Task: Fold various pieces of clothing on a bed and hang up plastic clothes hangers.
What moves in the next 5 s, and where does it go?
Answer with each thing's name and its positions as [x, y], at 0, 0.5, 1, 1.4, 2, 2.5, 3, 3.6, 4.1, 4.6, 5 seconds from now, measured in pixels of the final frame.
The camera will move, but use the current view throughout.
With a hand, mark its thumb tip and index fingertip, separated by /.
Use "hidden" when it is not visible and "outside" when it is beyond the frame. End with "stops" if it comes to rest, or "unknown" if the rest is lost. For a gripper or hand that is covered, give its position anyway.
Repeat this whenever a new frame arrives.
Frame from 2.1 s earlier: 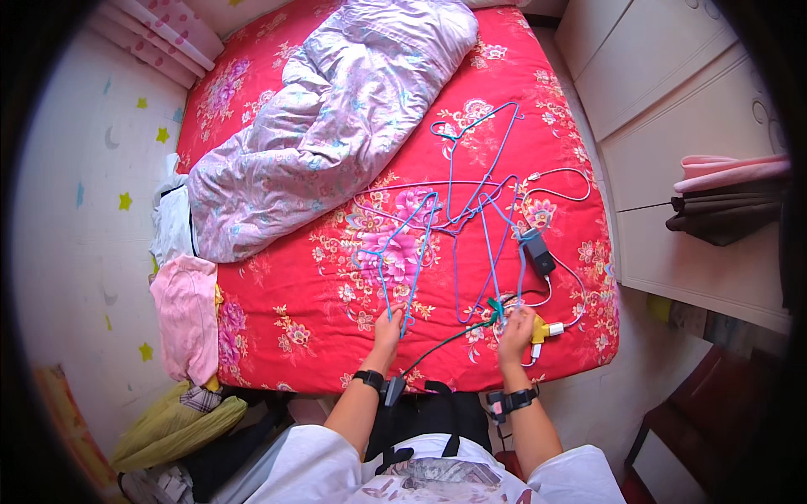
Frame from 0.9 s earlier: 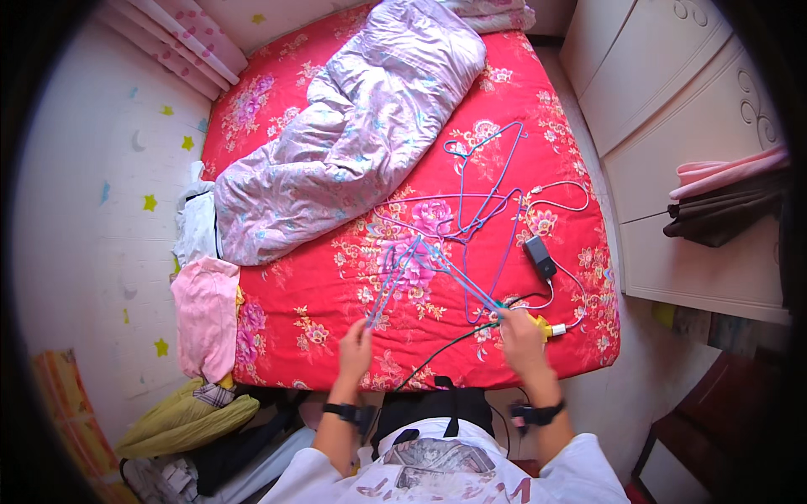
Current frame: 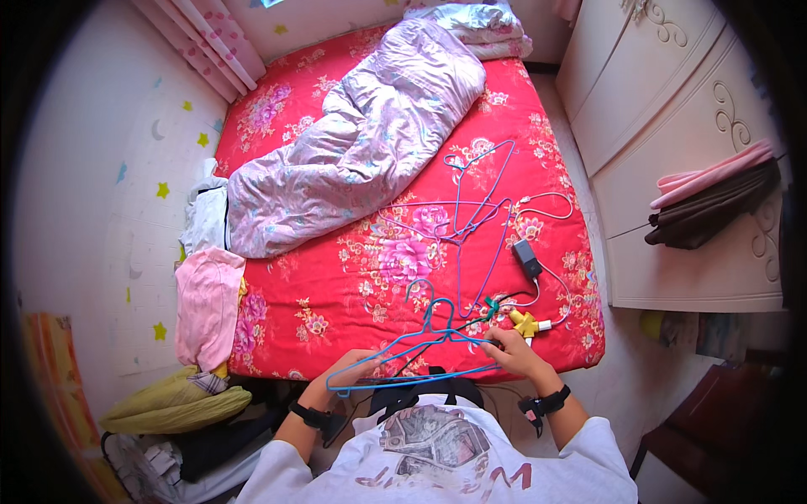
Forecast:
blue plastic hanger: [414, 349] [432, 347] [422, 349] [397, 302] [319, 309] [335, 335] [345, 318] [311, 346] [319, 329] [317, 317] [323, 282]
blue plastic hanger: [422, 357] [436, 350] [428, 352] [401, 303] [323, 312] [339, 337] [348, 321] [315, 348] [321, 332] [319, 318] [325, 284]
purple plastic hanger: [480, 258] [480, 258] [480, 258] [480, 258] [477, 254] [445, 277] [353, 308] [309, 334] [314, 322] [322, 321] [326, 287]
pink plastic hanger: [435, 219] [435, 219] [435, 219] [435, 219] [435, 219] [435, 219] [435, 219] [435, 219] [336, 313] [325, 278] [368, 273]
left hand: [380, 361]/[379, 370] [364, 339]/[371, 354] [362, 324]/[359, 328] [402, 331]/[416, 329] [323, 323]/[324, 328] [340, 333]/[340, 342] [342, 322]/[347, 324] [323, 360]/[322, 350] [327, 343]/[326, 333] [324, 313]/[325, 306] [339, 303]/[339, 292]
right hand: [484, 348]/[489, 347] [500, 354]/[503, 350] [476, 369]/[475, 375] [419, 350]/[418, 345] [451, 315]/[461, 302] [421, 323]/[418, 331] [383, 361]/[385, 360] [435, 285]/[435, 280] [361, 308]/[358, 300] [326, 320]/[322, 302] [341, 299]/[334, 287]

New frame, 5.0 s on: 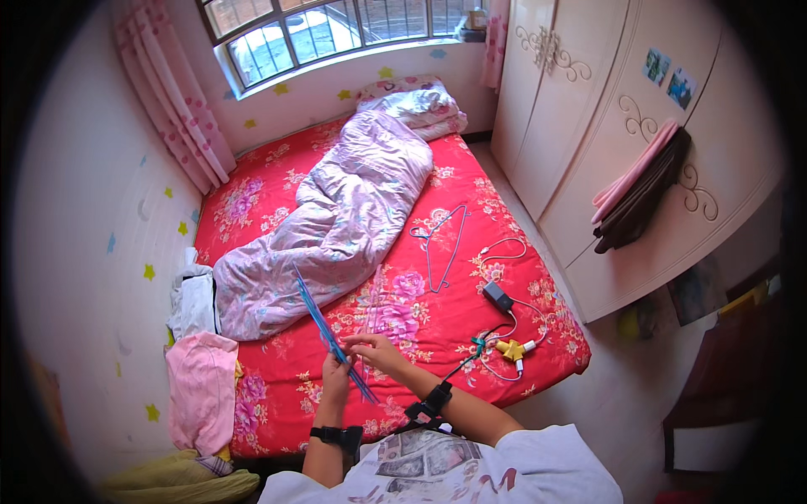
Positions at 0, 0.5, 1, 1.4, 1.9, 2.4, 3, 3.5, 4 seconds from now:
blue plastic hanger: [330, 340] [362, 357] [355, 407] [357, 420] [353, 458] outside outside outside outside
blue plastic hanger: [333, 341] [365, 360] [359, 405] [360, 418] [355, 455] outside outside outside outside
purple plastic hanger: [334, 344] [372, 351] [356, 396] [359, 409] [358, 444] outside outside outside outside
pink plastic hanger: [373, 321] [407, 335] [384, 363] [354, 390] [370, 447] outside outside outside outside
light blue plastic hanger: [443, 243] [443, 243] [442, 247] [456, 236] [422, 328] outside outside outside outside
left hand: [348, 357]/[346, 348] [366, 371]/[365, 363] [356, 403]/[347, 397] [361, 428]/[350, 421] [367, 458]/[352, 452] outside outside outside outside
right hand: [353, 347]/[344, 339] [375, 352]/[363, 353] [438, 298]/[441, 285] [447, 292]/[451, 273] [417, 354]/[428, 357] [486, 501]/[490, 491] outside outside outside

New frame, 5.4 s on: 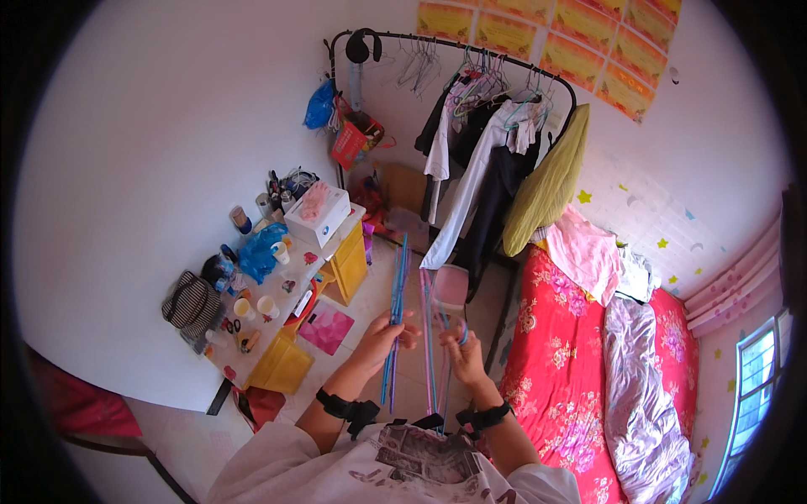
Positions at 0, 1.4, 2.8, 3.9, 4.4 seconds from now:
blue plastic hanger: [396, 321] [406, 356] [356, 332] [395, 85] [398, 49]
blue plastic hanger: [398, 323] [410, 357] [358, 332] [397, 85] [399, 49]
purple plastic hanger: [398, 333] [414, 362] [359, 335] [402, 79] [401, 42]
pink plastic hanger: [429, 340] [435, 347] [361, 332] [396, 81] [398, 44]
light blue plastic hanger: [449, 353] [444, 338] [364, 332] [406, 75] [403, 38]
left hand: [401, 328]/[411, 317] [419, 338]/[429, 337] [369, 323]/[377, 314] [388, 64]/[398, 68] [411, 39]/[420, 44]
right hand: [446, 337]/[444, 338] [428, 323]/[430, 324] [361, 323]/[356, 307] [448, 244]/[447, 238] [436, 218]/[437, 211]

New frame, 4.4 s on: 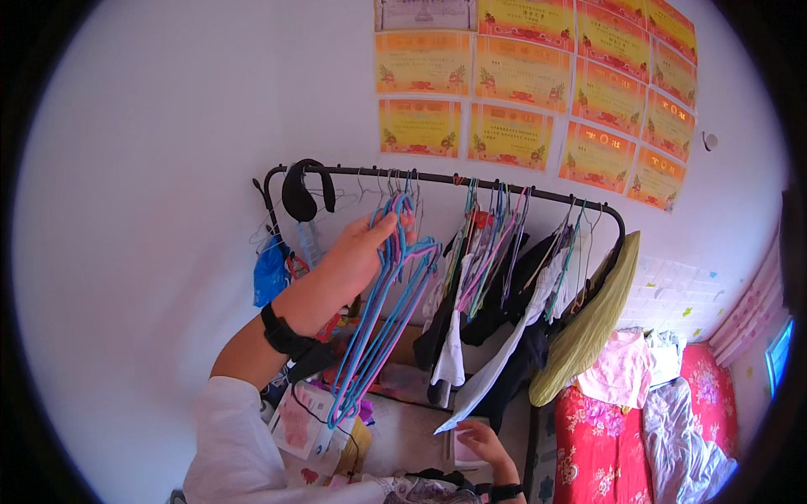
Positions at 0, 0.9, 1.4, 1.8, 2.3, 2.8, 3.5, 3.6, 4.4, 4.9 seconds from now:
blue plastic hanger: [378, 309] [453, 230] [444, 225] [426, 231] [426, 239] [426, 239] hidden hidden hidden hidden
blue plastic hanger: [382, 310] [457, 231] [448, 226] [429, 231] [429, 240] [429, 240] hidden hidden hidden hidden
purple plastic hanger: [386, 311] [472, 230] [459, 224] [437, 231] [436, 238] [436, 238] hidden hidden hidden hidden
pink plastic hanger: [378, 306] [459, 232] [446, 226] [425, 232] [427, 239] [427, 239] hidden hidden hidden hidden
light blue plastic hanger: [391, 312] [483, 228] [469, 222] [444, 230] [442, 236] [442, 236] hidden hidden hidden hidden
left hand: [391, 213]/[409, 218] [428, 164]/[429, 163] [436, 164]/[441, 166] [432, 173]/[428, 176] [431, 185]/[424, 169] [453, 181]/[440, 185] [419, 181]/[422, 168] [460, 253]/[467, 234] unknown
right hand: [461, 437]/[460, 425] [502, 423]/[499, 412] [512, 422]/[508, 414] [495, 418]/[492, 409] [483, 417]/[483, 406] [485, 419]/[488, 408] [518, 495]/[530, 486] outside outside outside

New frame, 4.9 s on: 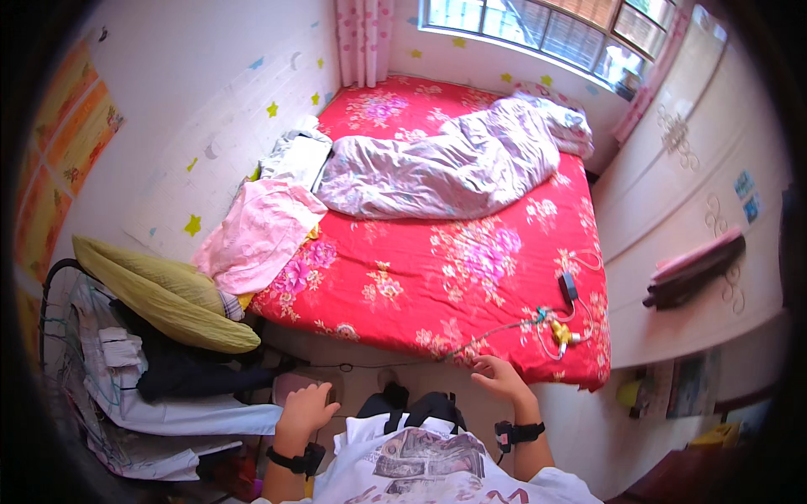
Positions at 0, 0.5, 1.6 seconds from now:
left hand: [339, 405]/[329, 389] [338, 414]/[333, 411] [398, 436]/[400, 439]
right hand: [474, 376]/[476, 361] [412, 262]/[412, 257] [412, 295]/[406, 275]

